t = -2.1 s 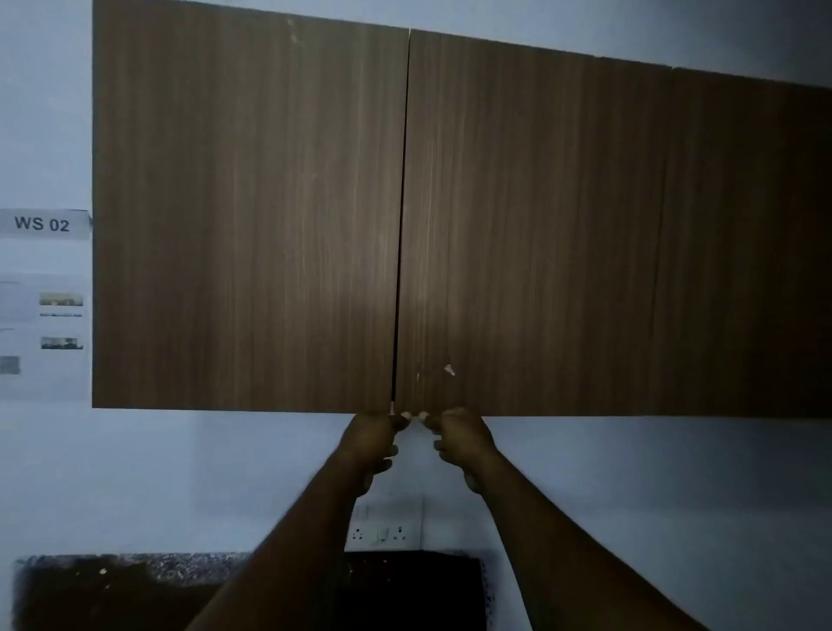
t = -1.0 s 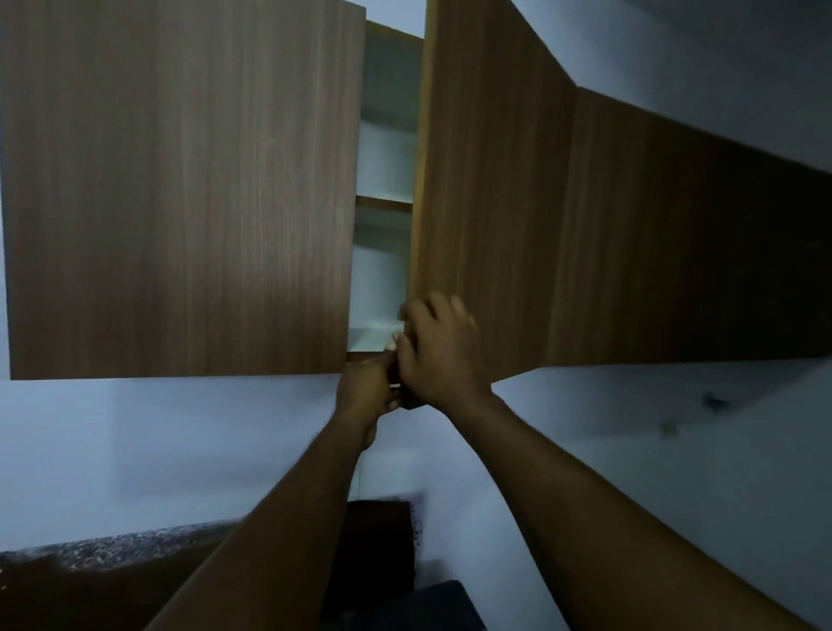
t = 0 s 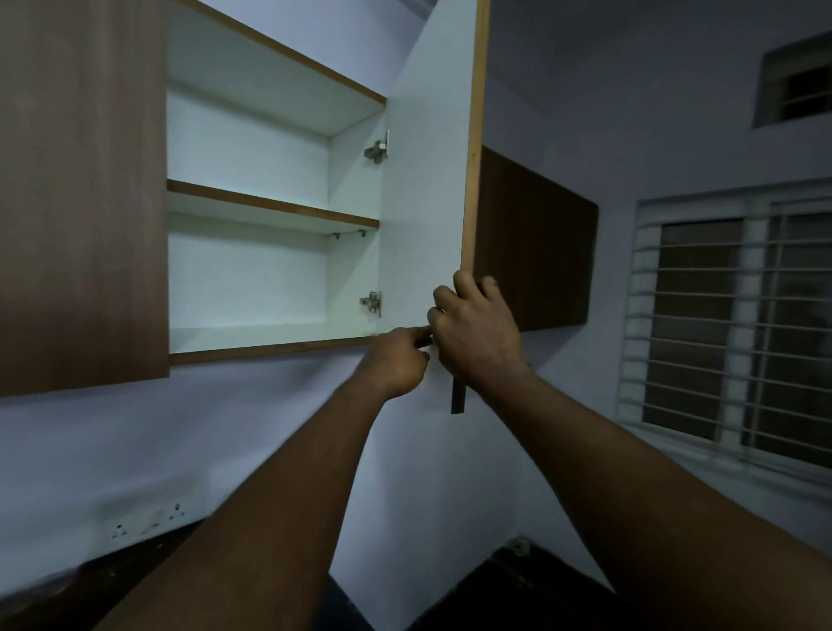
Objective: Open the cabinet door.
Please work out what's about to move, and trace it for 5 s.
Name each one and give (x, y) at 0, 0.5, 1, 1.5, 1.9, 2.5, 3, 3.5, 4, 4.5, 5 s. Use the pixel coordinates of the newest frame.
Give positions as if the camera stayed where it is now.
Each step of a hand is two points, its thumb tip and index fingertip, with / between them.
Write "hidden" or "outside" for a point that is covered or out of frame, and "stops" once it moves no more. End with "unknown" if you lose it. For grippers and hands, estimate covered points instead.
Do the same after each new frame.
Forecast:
wooden cabinet door: (433, 189) (487, 219) (488, 245) (416, 251) stops
wooden cabinet door: (82, 195) (82, 195) (82, 195) (82, 195) (43, 191) (97, 169) outside hidden hidden hidden outside
left hand: (424, 347)/(437, 328) (463, 365)/(472, 328) (408, 367)/(416, 346) (216, 359)/(215, 359) (180, 359)/(177, 325) (184, 284)/(155, 277) (91, 248)/(28, 259) outside unknown
right hand: (446, 331)/(447, 315) (515, 350)/(517, 341) (461, 353)/(465, 355) (294, 368)/(298, 373) (203, 373)/(210, 378) (153, 338)/(133, 355) outside outside unknown

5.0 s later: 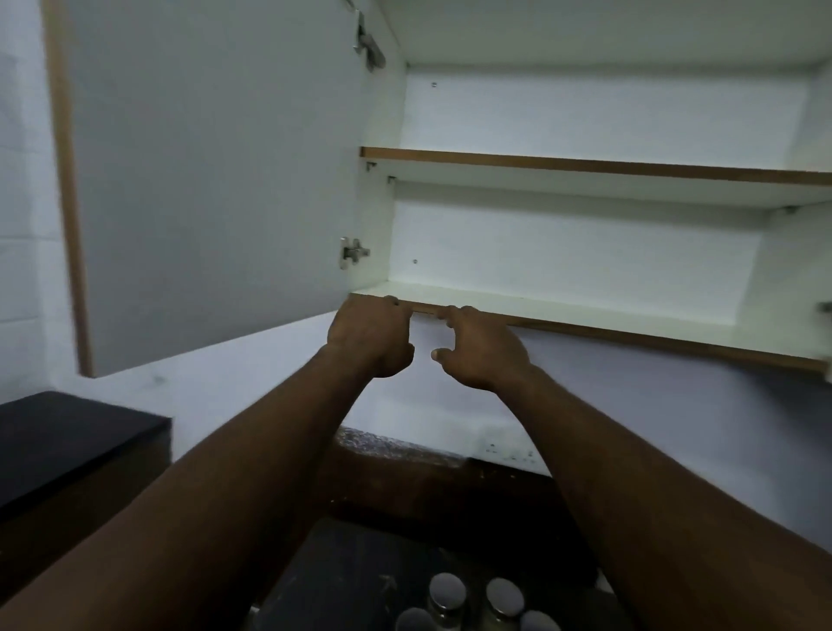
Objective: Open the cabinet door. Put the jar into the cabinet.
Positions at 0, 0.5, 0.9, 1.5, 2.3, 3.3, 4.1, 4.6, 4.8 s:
grey-lidded jar of dark spice: hidden outside outside outside outside (692, 624) (747, 326) (745, 316) (759, 318)
left hand: (410, 342)/(403, 315) (552, 376)/(541, 324) (616, 402)/(587, 342) (663, 560)/(649, 501) outside outside/(695, 587) (751, 335)/(728, 280) (741, 320)/(725, 277) (757, 325)/(742, 276)
right hand: (432, 350)/(440, 311) (598, 385)/(612, 338) (640, 403)/(656, 352) (668, 580)/(674, 540) outside (682, 628)/(696, 598) (736, 317)/(769, 301) (737, 305)/(765, 286) (752, 307)/(782, 280)

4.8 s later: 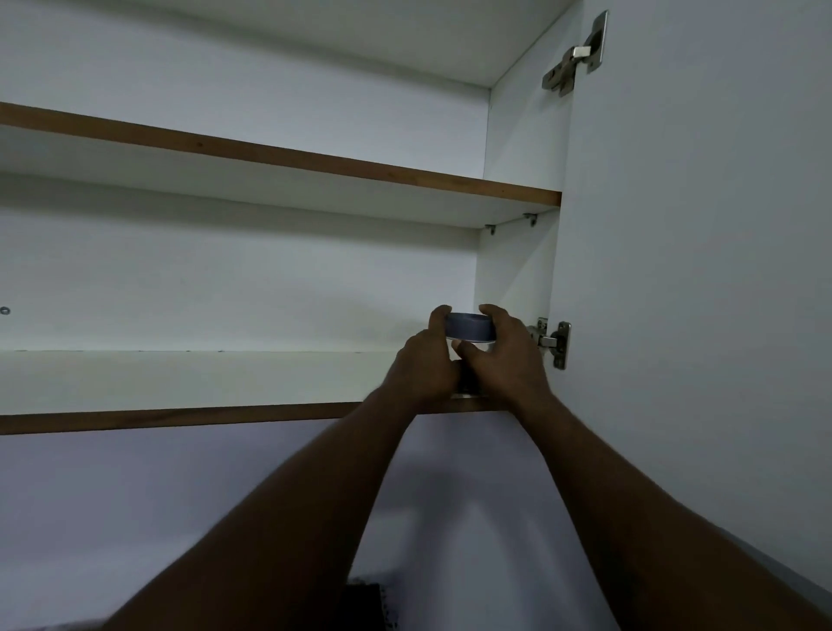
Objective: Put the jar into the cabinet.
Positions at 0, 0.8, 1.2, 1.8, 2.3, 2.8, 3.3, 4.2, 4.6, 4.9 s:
grey-lidded jar of dark spice: (468, 353) (484, 351) stops
grey-lidded jar of tan powder: outside outside outside outside outside outside (401, 403) (430, 352) (434, 343) (434, 343)
left hand: (463, 364)/(445, 305) (482, 376)/(444, 303) (414, 614)/(412, 607) outside outside outside/(356, 589) (413, 457)/(378, 344) (423, 361)/(411, 306) (410, 375)/(380, 308) (344, 516)/(347, 479)
right hand: (457, 343)/(481, 307) (482, 367)/(520, 327) outside/(416, 594) outside outside outside/(411, 608) (360, 385)/(430, 358) (428, 351)/(447, 306) (437, 367)/(461, 331) (353, 509)/(363, 483)

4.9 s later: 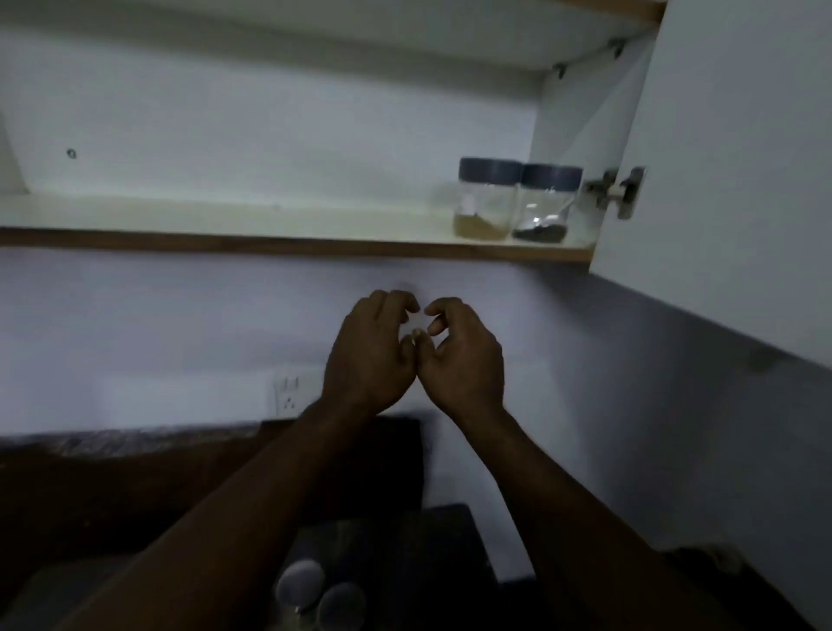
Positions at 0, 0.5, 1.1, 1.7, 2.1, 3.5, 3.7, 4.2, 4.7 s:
silver-lidded jar of dark spice: outside outside outside (332, 582) (348, 398) (420, 195) (415, 191) (408, 197) (408, 197)
left hand: (410, 341)/(413, 310) (315, 607)/(315, 598) outside (334, 617)/(324, 531) (355, 411)/(322, 341) (418, 214)/(377, 133) (405, 220)/(372, 136) (284, 321)/(295, 294) (205, 615)/(204, 605)
right hand: (418, 335)/(427, 315) (321, 619)/(329, 580) outside (306, 578)/(353, 531) (349, 376)/(382, 332) (418, 185)/(442, 140) (413, 173)/(435, 134) (303, 318)/(307, 301) outside/(221, 614)

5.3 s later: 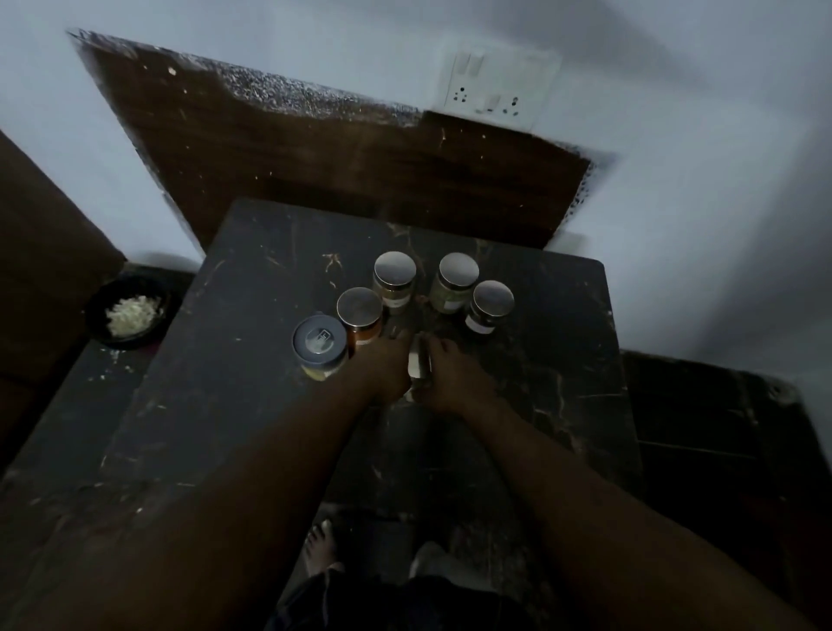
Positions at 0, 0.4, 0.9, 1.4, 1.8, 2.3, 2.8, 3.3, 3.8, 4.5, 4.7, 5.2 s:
silver-lidded jar of cinnamon sticks: (417, 364) (421, 356) (528, 177) hidden hidden hidden hidden hidden hidden hidden hidden hidden
grey-lidded jar of yellow-brown spice: (321, 347) (321, 347) (321, 347) (321, 347) (321, 347) (321, 347) (321, 347) (321, 347) (321, 347) (321, 345) (316, 340) (285, 290)
left hand: (411, 375)/(411, 333) (415, 358)/(421, 325) (509, 217)/(533, 85) unknown
right hand: (409, 396)/(422, 334) (409, 374)/(420, 325) (493, 213)/(527, 136) outside unknown

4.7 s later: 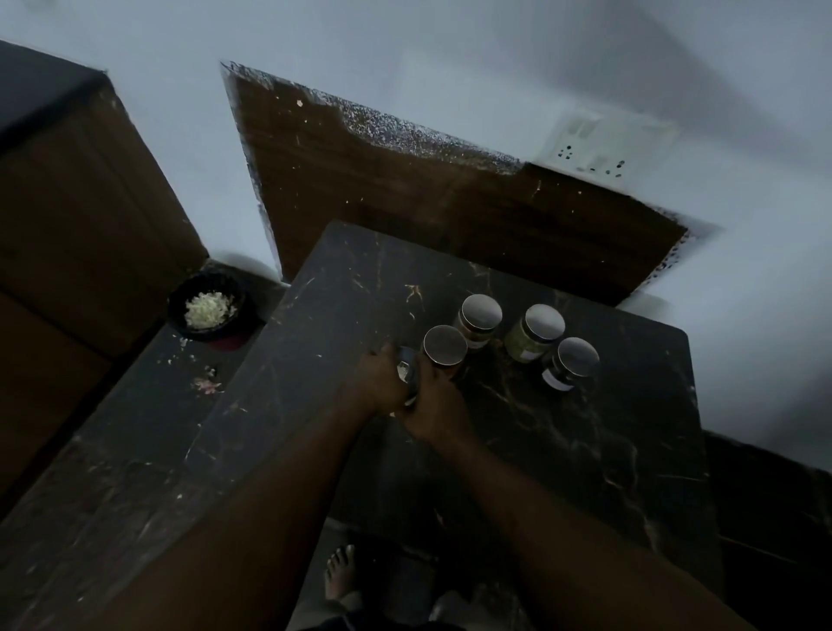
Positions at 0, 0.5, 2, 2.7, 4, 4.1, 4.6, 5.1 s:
grey-lidded jar of yellow-brown spice: (406, 373) (403, 328) outside outside stops
silver-lidded jar of orange powder: (445, 351) hidden hidden hidden (446, 348) (444, 351) (493, 253) outside
left hand: (415, 385)/(395, 340) (417, 307)/(395, 291) unknown
right hand: (390, 409)/(411, 354) (394, 343)/(420, 304) outside outside (433, 360)/(451, 325) (434, 360)/(456, 324) (513, 236)/(534, 219) outside

